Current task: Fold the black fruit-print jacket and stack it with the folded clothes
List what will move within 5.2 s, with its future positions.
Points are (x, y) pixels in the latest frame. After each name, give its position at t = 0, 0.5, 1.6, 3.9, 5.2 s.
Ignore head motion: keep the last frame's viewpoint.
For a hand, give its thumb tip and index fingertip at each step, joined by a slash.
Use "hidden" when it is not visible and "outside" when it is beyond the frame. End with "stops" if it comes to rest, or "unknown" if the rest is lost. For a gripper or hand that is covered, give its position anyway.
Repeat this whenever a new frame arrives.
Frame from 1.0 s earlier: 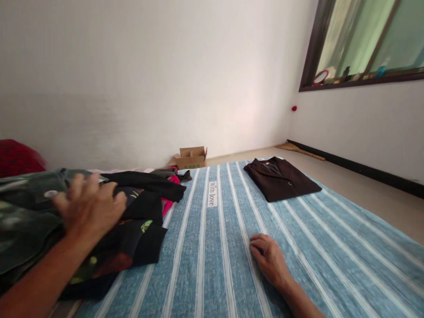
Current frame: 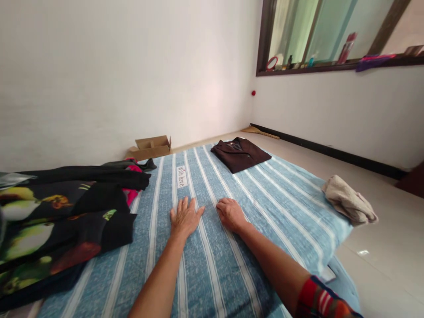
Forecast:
dark brown coat: (240, 155) (240, 155) (240, 155) (229, 168) (226, 219)
right hand: (218, 210)/(217, 213) (219, 210)/(218, 213) (221, 185)/(220, 185) (260, 151)/(260, 151) (280, 180)/(280, 177)

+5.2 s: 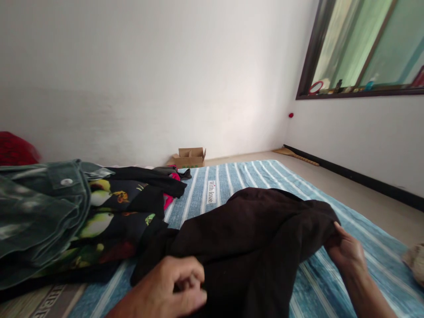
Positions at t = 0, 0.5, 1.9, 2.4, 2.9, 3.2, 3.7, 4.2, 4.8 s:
dark brown coat: (252, 247) (255, 242) (217, 229) (223, 234) (227, 238) (230, 240) (226, 248) (240, 233) (235, 236)
left hand: (204, 298)/(198, 298) (229, 220)/(226, 221) (184, 172)/(183, 173) (169, 237)/(163, 230) (165, 241)/(160, 232) (166, 243)/(162, 235) (165, 246)/(163, 240) (162, 247)/(162, 241) (204, 304)/(206, 293)
right hand: (331, 222)/(331, 218) (329, 223)/(328, 219) (258, 182)/(260, 187) (261, 225)/(265, 228) unknown

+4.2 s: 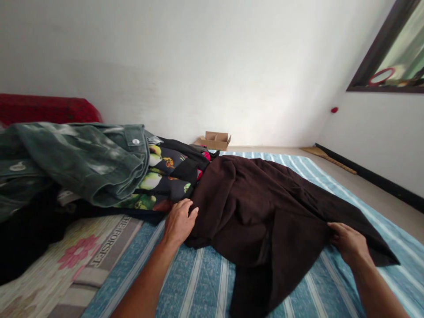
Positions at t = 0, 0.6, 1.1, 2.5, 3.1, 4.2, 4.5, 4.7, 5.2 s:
dark brown coat: (258, 216) (260, 216) (263, 209) (266, 208) (265, 193) (256, 194) (258, 190) (258, 197) (268, 209)
left hand: (196, 208)/(194, 204) (231, 259)/(233, 252) (210, 240)/(217, 225) (191, 211)/(189, 202) (224, 193)/(223, 197) (230, 153)/(228, 151) (232, 147)/(227, 140) (236, 169)/(236, 163) (220, 239)/(219, 217)
right hand: (326, 225)/(329, 225) (272, 273)/(254, 259) (297, 243)/(296, 239) unknown

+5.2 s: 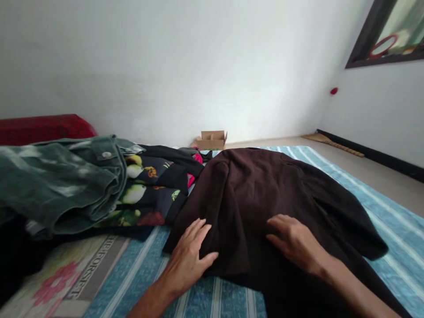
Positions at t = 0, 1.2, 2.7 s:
dark brown coat: (265, 212) (271, 219) (264, 224)
left hand: (213, 252)/(212, 226) (220, 271)/(220, 249) (165, 267)/(176, 241)
right hand: (270, 235)/(266, 228) (250, 250)/(236, 234) (270, 276)/(263, 278)

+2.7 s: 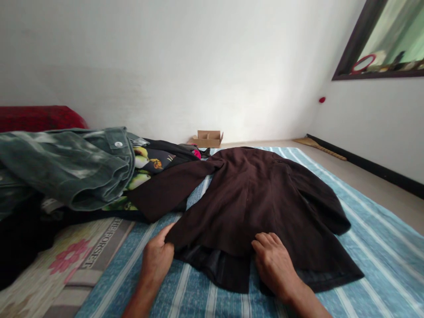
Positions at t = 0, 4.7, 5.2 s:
dark brown coat: (255, 208) (249, 213) (251, 215)
right hand: (259, 249)/(253, 251) (387, 279)/(378, 264) (397, 279)/(388, 261)

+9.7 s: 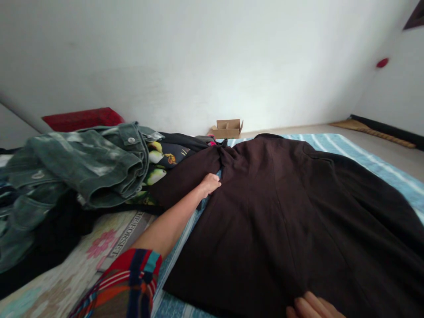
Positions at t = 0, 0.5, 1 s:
dark brown coat: (275, 216) (281, 225) (283, 225)
left hand: (225, 183)/(222, 183) (216, 209)/(210, 210) (217, 214)/(211, 217)

